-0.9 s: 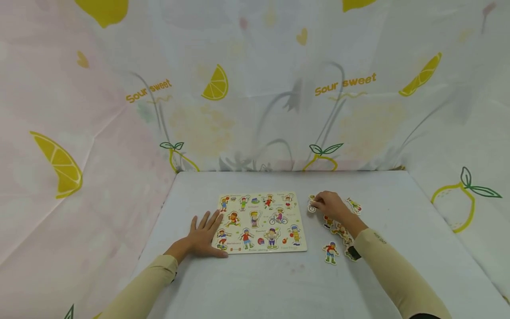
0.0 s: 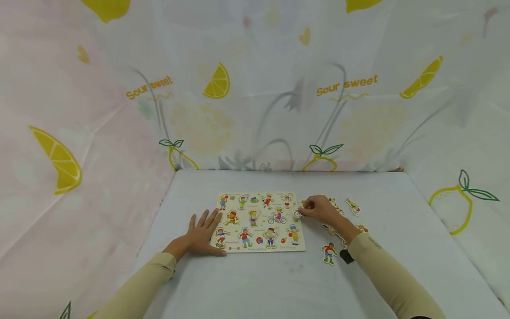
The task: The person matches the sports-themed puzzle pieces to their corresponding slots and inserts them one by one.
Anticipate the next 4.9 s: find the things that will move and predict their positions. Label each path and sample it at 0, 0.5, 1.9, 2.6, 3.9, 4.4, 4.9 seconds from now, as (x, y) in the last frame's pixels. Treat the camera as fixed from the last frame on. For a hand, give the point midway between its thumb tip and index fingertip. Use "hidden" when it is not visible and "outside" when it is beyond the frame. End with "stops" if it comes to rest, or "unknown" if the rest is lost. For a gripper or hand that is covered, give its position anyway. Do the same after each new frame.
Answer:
bicycle rider puzzle piece: (303, 211) (292, 215) (277, 219) stops
right hand: (298, 212) (288, 216) (272, 219) (272, 219) (272, 219) (271, 212) (271, 201)

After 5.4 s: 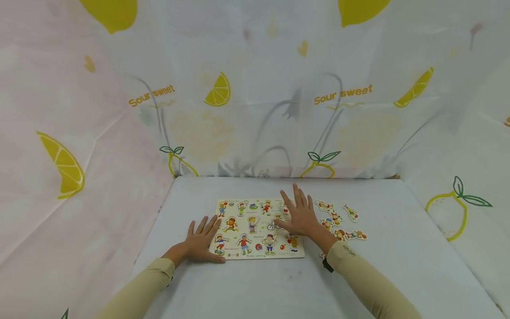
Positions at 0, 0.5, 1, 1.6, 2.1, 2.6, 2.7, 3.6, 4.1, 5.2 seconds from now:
small girl athlete puzzle piece: (324, 206) (324, 206) (324, 206) (324, 206) (324, 206) (326, 207) (326, 207) (324, 206) (325, 200) (313, 195)
right hand: (274, 206) (286, 203) (293, 200) (306, 198) (321, 200) (324, 207) (324, 207) (321, 207) (322, 201) (307, 196)

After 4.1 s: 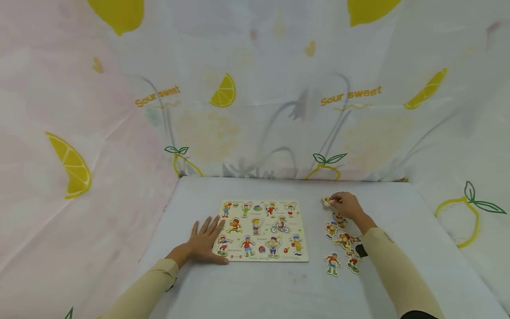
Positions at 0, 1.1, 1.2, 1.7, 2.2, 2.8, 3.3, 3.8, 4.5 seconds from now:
small girl athlete puzzle piece: (330, 202) (318, 197) (316, 197) (308, 198) (298, 204) (294, 208) stops
right hand: (327, 203) (312, 198) (310, 198) (302, 201) (292, 206) (288, 209) stops

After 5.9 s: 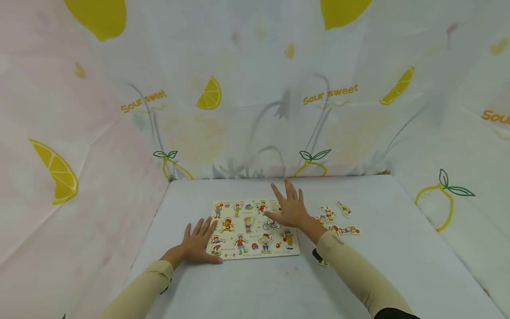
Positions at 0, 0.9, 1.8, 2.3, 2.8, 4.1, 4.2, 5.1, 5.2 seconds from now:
red-shirted skater puzzle piece: (321, 255) (321, 255) (321, 255) (321, 255) (322, 253) (306, 220) (305, 218) (296, 213) (295, 213)
right hand: (265, 199) (284, 191) (309, 202) (311, 227) (316, 250) (302, 222) (300, 221) (292, 216) (291, 216)

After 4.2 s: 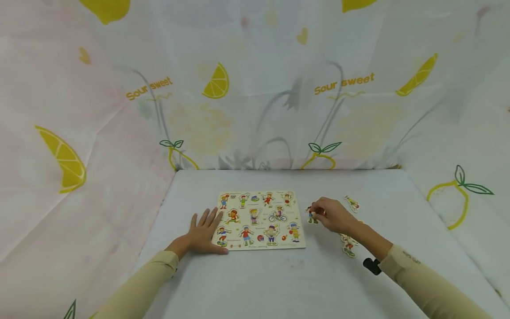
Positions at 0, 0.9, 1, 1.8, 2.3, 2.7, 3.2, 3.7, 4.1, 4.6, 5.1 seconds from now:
red-shirted skater puzzle piece: (312, 214) (304, 208) (303, 207) (293, 207) (282, 211) (279, 213) (266, 221) (254, 229) (247, 234) stops
right hand: (307, 216) (299, 210) (298, 210) (289, 210) (279, 213) (274, 216) (262, 224) (248, 230) (241, 234) stops

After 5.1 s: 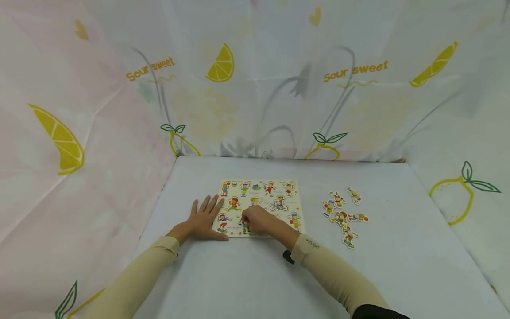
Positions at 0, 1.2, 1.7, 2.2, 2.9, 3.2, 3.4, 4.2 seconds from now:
right hand: (240, 226) (241, 225) (239, 223) (245, 203) (267, 190) (281, 185) (286, 184) (294, 189)

